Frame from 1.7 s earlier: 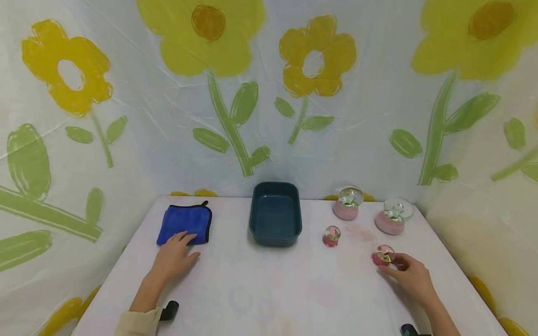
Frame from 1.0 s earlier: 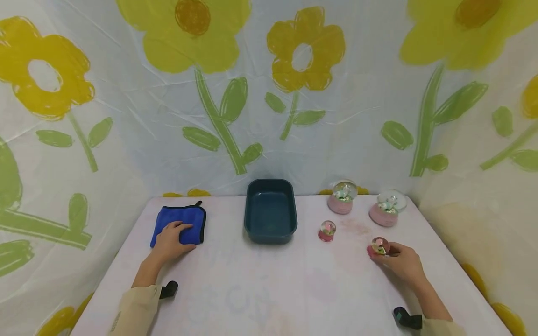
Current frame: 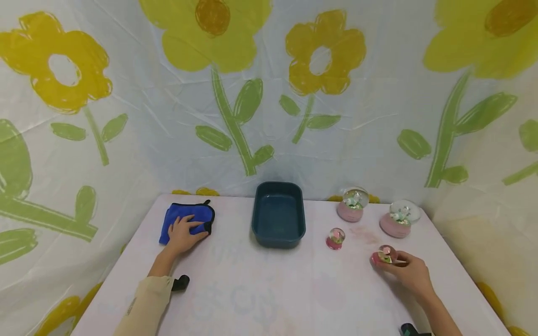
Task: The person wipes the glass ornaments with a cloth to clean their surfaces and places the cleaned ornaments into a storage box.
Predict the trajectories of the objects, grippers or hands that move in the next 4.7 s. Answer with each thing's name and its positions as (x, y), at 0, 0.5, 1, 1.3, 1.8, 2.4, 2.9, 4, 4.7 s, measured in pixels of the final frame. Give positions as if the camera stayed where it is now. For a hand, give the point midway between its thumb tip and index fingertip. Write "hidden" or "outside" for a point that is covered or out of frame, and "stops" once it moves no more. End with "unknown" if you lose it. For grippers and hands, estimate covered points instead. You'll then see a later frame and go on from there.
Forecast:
blue cloth with black trim: (187, 222) (194, 222) (207, 220) (218, 220) (233, 229) (249, 241) (243, 236) (271, 245) (275, 245)
small snow globe with pink base: (384, 256) (369, 251) (346, 252) (332, 252) (316, 250) (318, 251) (311, 244) (292, 239) (290, 237)
left hand: (214, 228) (216, 229) (222, 220) (221, 213) (230, 209) (259, 227) (246, 210) (278, 218) (290, 217)
right hand: (392, 259) (376, 254) (354, 256) (339, 255) (324, 254) (326, 256) (319, 248) (299, 244) (299, 240)

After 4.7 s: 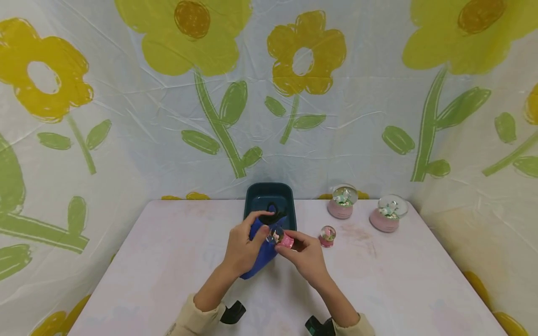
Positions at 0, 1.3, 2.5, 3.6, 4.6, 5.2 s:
blue cloth with black trim: (263, 247) (265, 262) (262, 262) (263, 254) stops
small snow globe with pink base: (280, 238) (277, 238) (272, 244) (271, 241) (266, 238) (270, 242)
left hand: (278, 219) (279, 235) (272, 236) (275, 239) (271, 235) (274, 241)
right hand: (289, 241) (287, 240) (285, 242) (282, 241) (276, 243) (282, 238)

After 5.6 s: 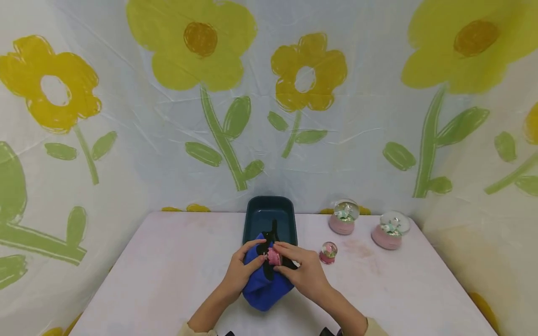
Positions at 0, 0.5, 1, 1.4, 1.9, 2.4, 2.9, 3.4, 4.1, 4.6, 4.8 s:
blue cloth with black trim: (265, 276) (263, 274) (262, 274) (263, 272) (262, 276) (263, 271) (264, 273) (263, 272) (257, 268) (253, 257) (254, 265)
small snow globe with pink base: (270, 256) (269, 257) (268, 256) (272, 257) (268, 255) (269, 256) (269, 255) (267, 253) (265, 252) (264, 243) (262, 249)
left hand: (274, 248) (273, 256) (273, 252) (276, 257) (275, 252) (274, 252) (274, 255) (270, 249) (270, 250) (263, 241) (264, 247)
right hand: (284, 257) (283, 257) (281, 258) (285, 257) (281, 259) (283, 257) (282, 255) (281, 259) (278, 255) (276, 245) (273, 248)

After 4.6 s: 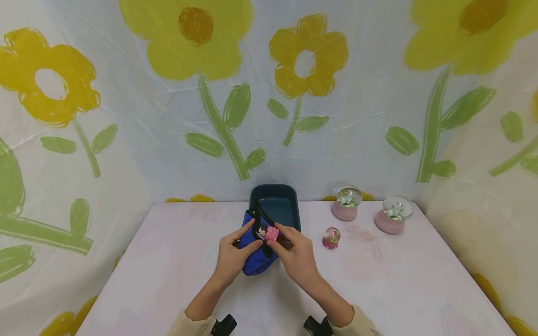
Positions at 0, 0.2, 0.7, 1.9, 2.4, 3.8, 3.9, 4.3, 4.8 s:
blue cloth with black trim: (257, 246) (258, 254) (263, 248) (259, 255) (262, 254) (260, 253) (259, 256) (263, 264) (262, 262)
small snow globe with pink base: (267, 233) (266, 239) (269, 235) (265, 242) (272, 243) stops
left hand: (267, 231) (268, 236) (266, 228) (267, 235) (268, 233) (273, 235) (271, 237) (275, 238) (271, 236)
right hand: (279, 234) (277, 238) (281, 236) (275, 245) (284, 245) stops

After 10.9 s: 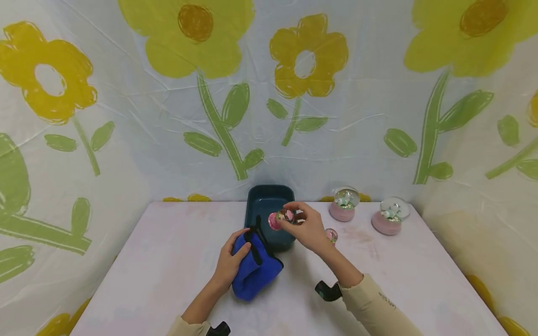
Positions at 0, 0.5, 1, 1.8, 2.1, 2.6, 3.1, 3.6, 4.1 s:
blue cloth with black trim: (255, 265) (250, 267) (250, 269) (245, 264) (240, 262) (240, 261) (243, 265) stops
small snow globe with pink base: (279, 219) (279, 193) (277, 192) (270, 194) (264, 195) (265, 197) (263, 199) stops
left hand: (258, 235) (254, 239) (254, 243) (247, 239) (242, 236) (243, 237) (245, 240) stops
right hand: (290, 215) (288, 186) (285, 185) (273, 189) (270, 189) (271, 191) (269, 193) stops

